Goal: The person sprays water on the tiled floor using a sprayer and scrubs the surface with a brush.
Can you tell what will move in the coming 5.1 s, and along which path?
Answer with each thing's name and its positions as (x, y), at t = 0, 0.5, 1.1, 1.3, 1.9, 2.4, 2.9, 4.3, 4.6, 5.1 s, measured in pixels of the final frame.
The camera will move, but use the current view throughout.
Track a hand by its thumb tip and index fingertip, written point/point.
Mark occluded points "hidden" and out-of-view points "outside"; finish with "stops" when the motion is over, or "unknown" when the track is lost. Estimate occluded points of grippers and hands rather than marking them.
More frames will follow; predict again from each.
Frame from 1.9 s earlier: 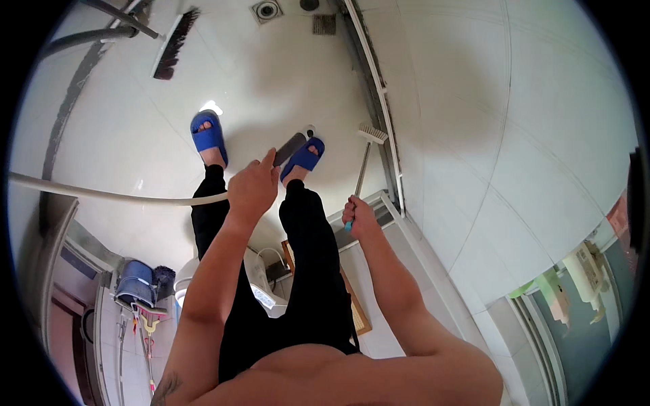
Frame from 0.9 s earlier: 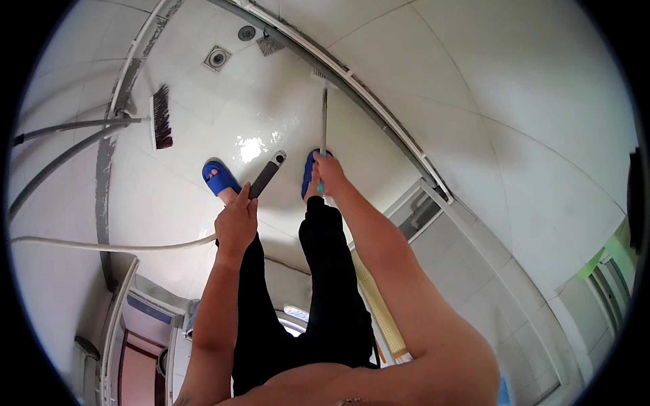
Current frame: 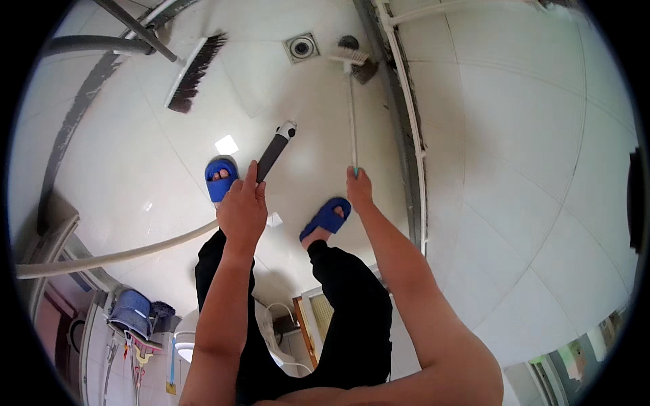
gray handheld shower sprayer with hose: (273, 153) (265, 113) (277, 107) (279, 109) (281, 112) (270, 63) (269, 46) (294, 36) (287, 34) (286, 33)
long-handled white scrub brush with teal grip: (352, 114) (353, 70) (354, 57) (345, 39) (364, 92) (357, 69) (359, 68) (355, 81) (358, 78) (364, 106)
left hand: (263, 180)/(255, 159) (251, 144)/(241, 121) (262, 139)/(255, 114) (265, 142)/(256, 117) (264, 143)/(256, 120) (249, 92)/(241, 68) (249, 67)/(241, 48) (280, 44)/(268, 42) (274, 42)/(260, 41) (274, 40)/(261, 39)
right hand: (351, 165)/(352, 175) (347, 118)/(350, 128) (351, 99)/(354, 109) (341, 80)/(346, 93) (359, 134)/(360, 144) (353, 117)/(354, 127) (358, 115)/(360, 122) (368, 114)/(364, 122) (365, 105)/(364, 118) (378, 153)/(383, 158)

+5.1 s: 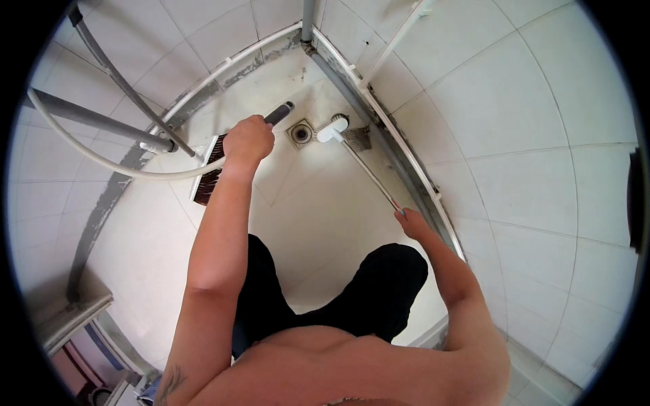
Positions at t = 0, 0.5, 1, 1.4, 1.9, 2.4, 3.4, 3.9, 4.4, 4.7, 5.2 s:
gray handheld shower sprayer with hose: (276, 116) (297, 128) (284, 137) (323, 150) (295, 104) (290, 100) (272, 98) (277, 101) (289, 102) (287, 110) (319, 126)
long-handled white scrub brush with teal grip: (369, 172) (384, 203) (387, 207) (392, 233) (378, 192) (366, 162) (351, 107) (340, 92) (346, 99) (388, 162) (394, 182)
left hand: (268, 123)/(259, 126) (289, 132)/(278, 132) (270, 139)/(267, 140) (313, 154)/(300, 153) (291, 114)/(277, 118) (286, 110)/(275, 114) (267, 112)/(260, 117) (272, 115)/(265, 120) (283, 115)/(275, 118) (280, 121)/(272, 124) (312, 134)/(301, 135)
right hand: (396, 211)/(403, 215) (404, 254)/(406, 255) (406, 249)/(410, 252) (402, 285)/(400, 281) (400, 239)/(403, 235) (381, 192)/(380, 199) (372, 148)/(377, 145) (354, 128)/(366, 125) (356, 124)/(365, 142) (402, 202)/(411, 209) (413, 243)/(415, 238)

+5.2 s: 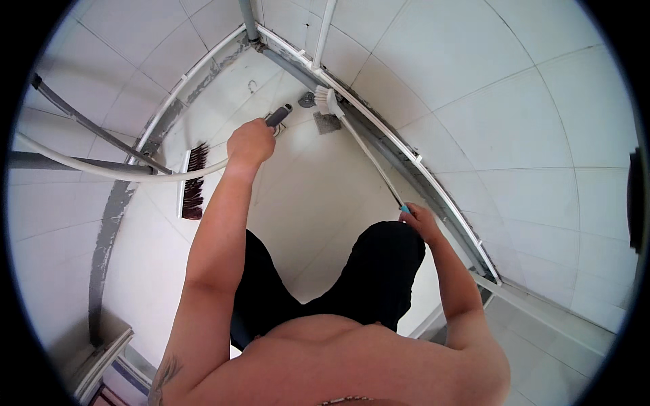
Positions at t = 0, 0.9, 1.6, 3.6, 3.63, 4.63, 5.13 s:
gray handheld shower sprayer with hose: (276, 117) (275, 122) (286, 117) (288, 186) (288, 184) (283, 179) (232, 200)
long-handled white scrub brush with teal grip: (369, 154) (352, 154) (334, 133) (285, 143) (288, 143) (293, 141) (243, 160)
right hand: (401, 212)/(403, 206) (371, 187)/(372, 200) (351, 160)/(356, 169) (273, 183)/(273, 202) (275, 183)/(275, 201) (271, 184)/(277, 205) (204, 219)/(212, 236)

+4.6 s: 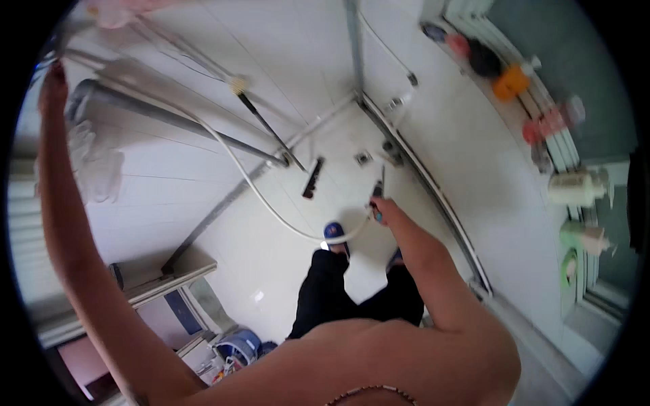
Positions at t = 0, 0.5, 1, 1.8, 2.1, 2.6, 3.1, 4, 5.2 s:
gray handheld shower sprayer with hose: (377, 193) (362, 196) (382, 200) (399, 220) (397, 218) (390, 210) (392, 206) (382, 210) (370, 198)
long-handled white scrub brush with teal grip: (383, 181) (368, 185) (390, 190) (429, 237) (433, 224) (424, 204) (424, 202) (422, 226) (407, 204)
right hand: (372, 194)/(373, 201) (352, 199)/(351, 205) (371, 199)/(370, 205) (440, 257)/(439, 265) (442, 248)/(442, 254) (432, 227)/(434, 232) (434, 227)/(437, 232) (440, 250)/(443, 248) (415, 227)/(420, 227)

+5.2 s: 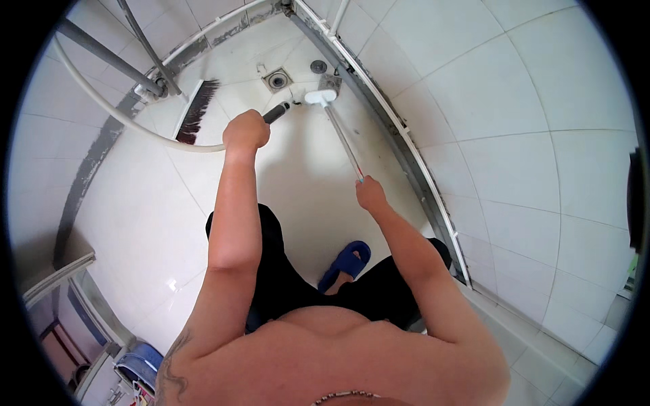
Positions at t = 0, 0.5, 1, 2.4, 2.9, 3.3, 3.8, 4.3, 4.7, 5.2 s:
gray handheld shower sprayer with hose: (273, 114) (274, 121) (276, 117) (351, 141) (381, 150) (416, 169) (433, 192) (432, 193) (431, 205) (416, 189)
long-handled white scrub brush with teal grip: (343, 141) (370, 160) (349, 132) (380, 194) (399, 214) (410, 258) (405, 276) (408, 279) (411, 300) (438, 269)
left hand: (262, 123)/(257, 123) (263, 131)/(257, 130) (268, 126)/(260, 126) (334, 146)/(329, 137) (366, 151)/(371, 136) (402, 163)/(412, 151) (423, 183)/(433, 172) (423, 187)/(431, 173) (423, 199)/(431, 184) (409, 182)/(415, 169)
right hand: (358, 180)/(366, 182) (400, 188)/(404, 191) (371, 156)/(380, 163) (393, 231)/(393, 239) (405, 254)/(402, 264) (407, 290)/(402, 299) (396, 302)/(389, 310) (394, 309)/(386, 317) (390, 312)/(386, 314) (439, 268)/(437, 275)

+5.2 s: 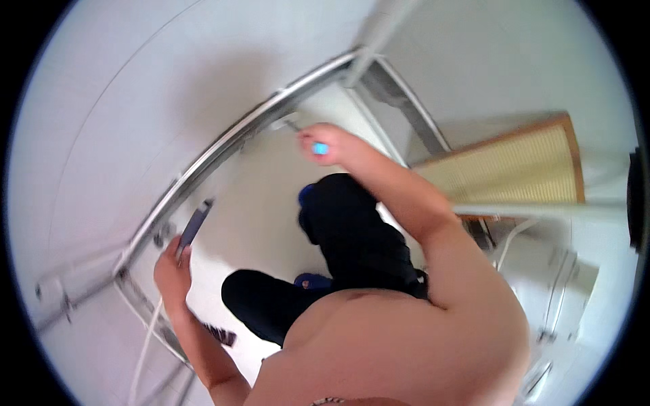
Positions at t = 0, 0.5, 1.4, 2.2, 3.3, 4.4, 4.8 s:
gray handheld shower sprayer with hose: (194, 225) (174, 249) (193, 261) (189, 253) hidden (177, 274) (175, 280)
long-handled white scrub brush with teal grip: (299, 132) (252, 139) (232, 207) (268, 179) (252, 199) (222, 220) (213, 238)
left hand: (186, 246)/(178, 235) (172, 271)/(161, 264) (192, 276)/(182, 270) (188, 269)/(179, 261) unknown
right hand: (299, 129)/(305, 132) (225, 170)/(227, 164) (237, 244)/(235, 241) (270, 203)/(268, 203) (265, 216)/(269, 218) (269, 230)/(275, 225) (235, 237)/(242, 239)

